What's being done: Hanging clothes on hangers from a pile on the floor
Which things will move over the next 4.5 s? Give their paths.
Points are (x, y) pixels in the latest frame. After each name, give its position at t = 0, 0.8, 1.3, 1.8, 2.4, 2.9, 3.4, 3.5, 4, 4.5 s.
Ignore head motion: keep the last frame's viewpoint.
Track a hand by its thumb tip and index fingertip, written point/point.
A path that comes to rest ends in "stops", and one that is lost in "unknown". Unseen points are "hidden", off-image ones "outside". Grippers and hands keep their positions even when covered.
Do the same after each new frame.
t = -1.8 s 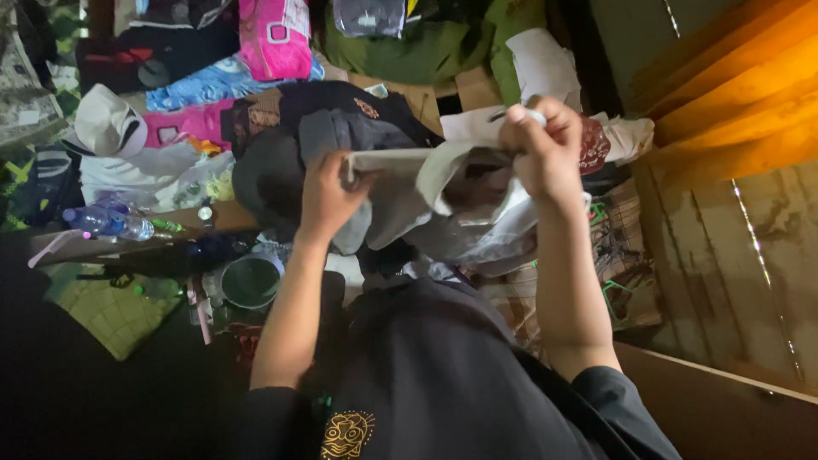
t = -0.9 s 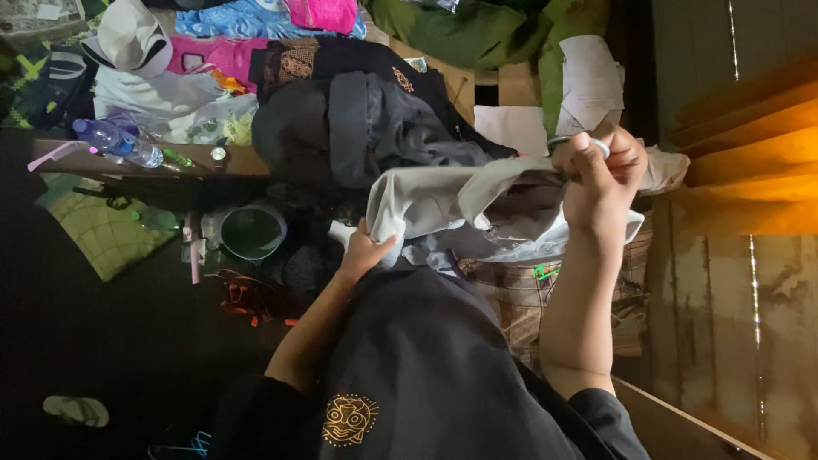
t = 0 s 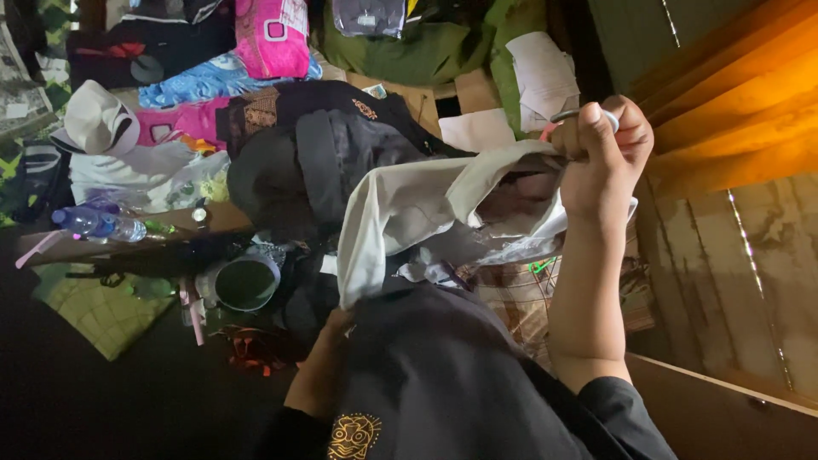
white collared shirt on a grey hanger: (460, 204) (440, 203) (452, 225) (421, 187) (416, 183) (413, 171) (435, 221) (454, 226) (445, 248) (519, 287)
left hand: (364, 300)/(348, 308) (379, 273)/(364, 261) (448, 203)/(444, 190) (377, 151)/(368, 138) (356, 136)/(346, 123) (333, 112)/(317, 110) (412, 203)/(407, 184) (426, 219)/(417, 209) (442, 250)/(447, 231) (524, 281)/(515, 265)
right hand: (595, 106)/(603, 140) (528, 125)/(550, 155) (479, 187)/(486, 173) (495, 226)/(497, 221) (481, 216)/(478, 212) (480, 228)/(465, 217) (549, 229)/(549, 217) (585, 220)/(585, 216) (469, 269)/(474, 250) (546, 297)/(547, 284)

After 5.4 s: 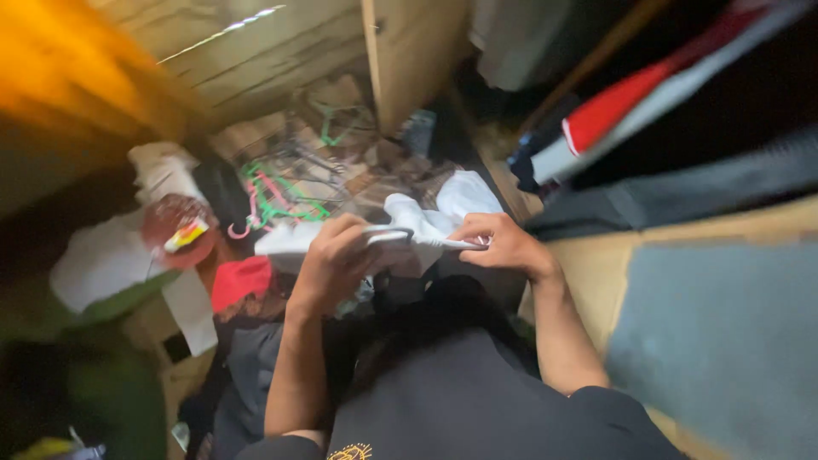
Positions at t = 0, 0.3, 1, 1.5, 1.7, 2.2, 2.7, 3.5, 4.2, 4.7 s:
white collared shirt on a grey hanger: (412, 236) (435, 250) (518, 229) (565, 224) (575, 214) (562, 203) (579, 198) (644, 178) (654, 144) (615, 147)
left hand: (378, 252)/(376, 235) (438, 243)/(448, 212) (617, 224)/(641, 196) (682, 213)/(699, 194) (668, 189)/(674, 175) (647, 151)/(649, 151) (635, 104)/(645, 88) (679, 147)/(683, 137) (685, 142)/(696, 107) (616, 151)/(615, 146)
right hand: (465, 255)/(451, 242) (487, 286)/(479, 264) (583, 273)/(588, 251) (602, 251)/(606, 245) (612, 225)/(626, 217) (632, 175)/(650, 174) (650, 180)/(678, 173) (739, 123)/(768, 110) (751, 82)/(780, 65) (662, 119)/(699, 125)

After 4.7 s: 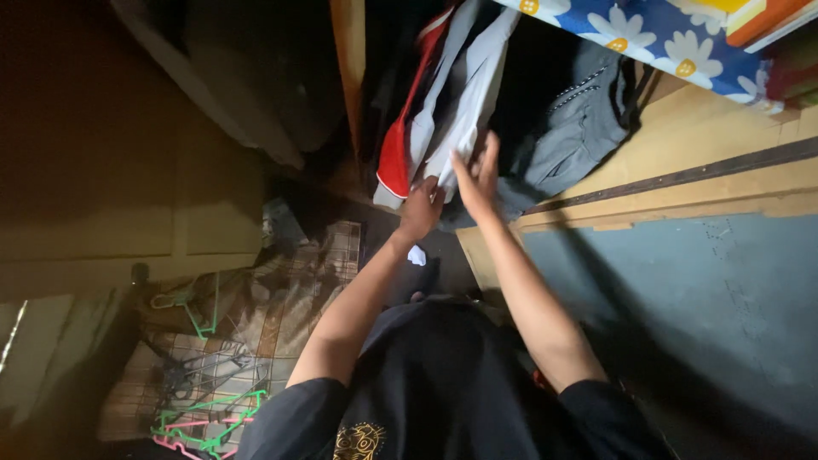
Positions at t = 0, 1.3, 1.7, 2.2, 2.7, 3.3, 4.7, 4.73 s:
left hand: (442, 190)/(438, 186) (426, 311)/(420, 313) (408, 341)/(407, 344) (404, 425)/(408, 424) outside outside outside outside
right hand: (454, 155)/(486, 128) (434, 255)/(439, 256) (416, 281)/(420, 282) (387, 371)/(386, 362) (351, 406)/(349, 400) (313, 406)/(319, 418) outside outside

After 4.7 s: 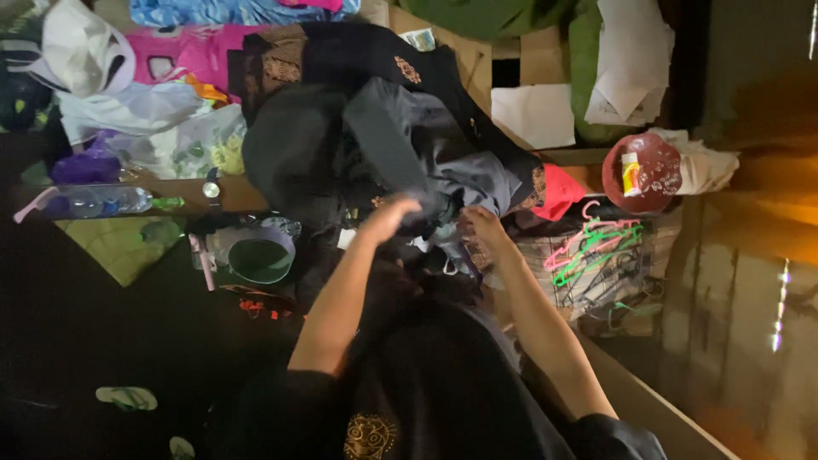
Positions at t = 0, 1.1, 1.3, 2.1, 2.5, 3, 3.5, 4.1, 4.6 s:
dark grey trousers: (428, 160) (445, 194) (461, 218) (465, 187) (449, 192) (445, 199) (446, 206) (444, 208) (443, 213)
left hand: (407, 215)/(417, 208) (421, 213)/(429, 207) (441, 265)/(448, 262) (449, 205)/(432, 198) (406, 172)/(409, 176) (410, 173)/(409, 184) (428, 201)/(413, 194) (435, 200)/(435, 193) (441, 207)/(435, 200)
right hand: (466, 212)/(461, 213) (460, 209)/(446, 214) (489, 191)/(458, 190) (461, 217)/(461, 207) (483, 195)/(487, 183) (449, 203)/(456, 197) (452, 194)/(457, 189) (452, 198)/(458, 192) (440, 208)/(443, 198)

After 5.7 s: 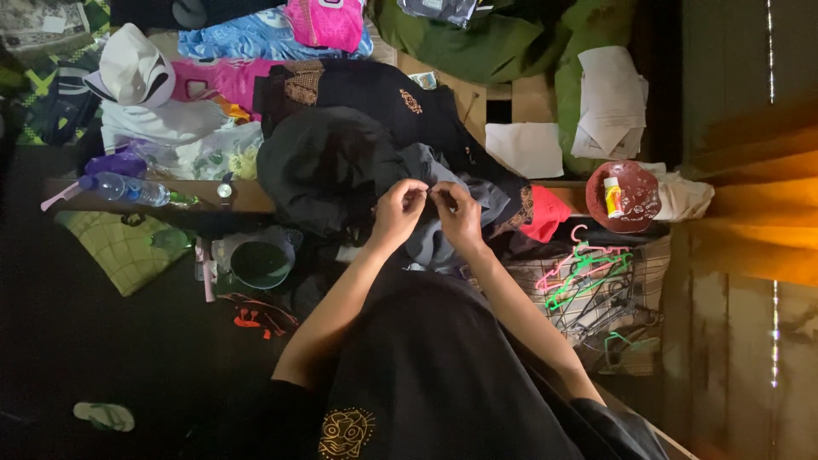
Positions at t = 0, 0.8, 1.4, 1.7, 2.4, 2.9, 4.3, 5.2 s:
left hand: (424, 193)/(424, 187) (430, 196)/(424, 192) (421, 197)/(419, 192) (427, 202)/(423, 194) (429, 202)/(427, 199) (427, 206)/(429, 207) (428, 208)/(430, 201) (430, 206)/(428, 200)
right hand: (435, 195)/(436, 190) (436, 197)/(437, 191) (432, 194)/(437, 193) (435, 196)/(436, 193) (439, 201)/(436, 200) (440, 204)/(438, 207) stops

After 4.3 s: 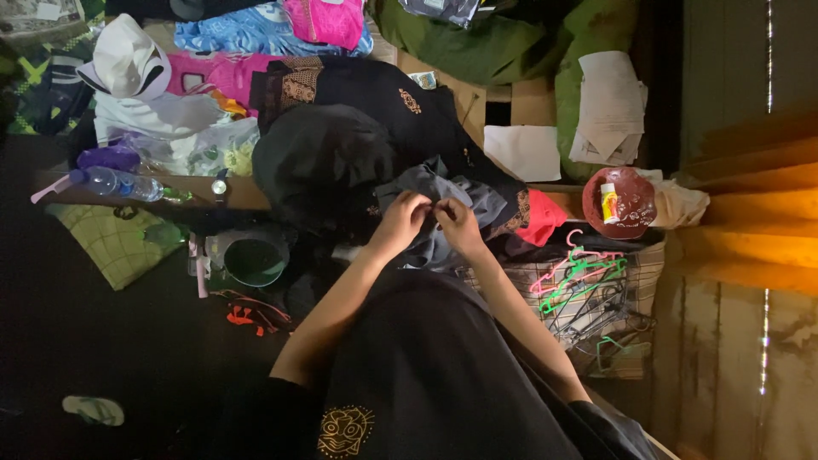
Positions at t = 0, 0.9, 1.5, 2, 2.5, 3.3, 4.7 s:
dark grey trousers: (435, 217) (436, 214) (435, 215) (444, 217) (457, 218) (429, 211) (436, 211)
left hand: (425, 209)/(427, 202) (427, 208)/(426, 201) (402, 212)/(401, 199) (467, 246)/(468, 242) (446, 227)/(449, 253) (397, 191)/(398, 189) (428, 204)/(420, 209)
right hand: (436, 208)/(435, 209) (438, 206)/(434, 209) (460, 193)/(458, 193) (452, 176)/(454, 177) (473, 220)/(465, 210) (464, 208)/(466, 203) (447, 197)/(448, 194)

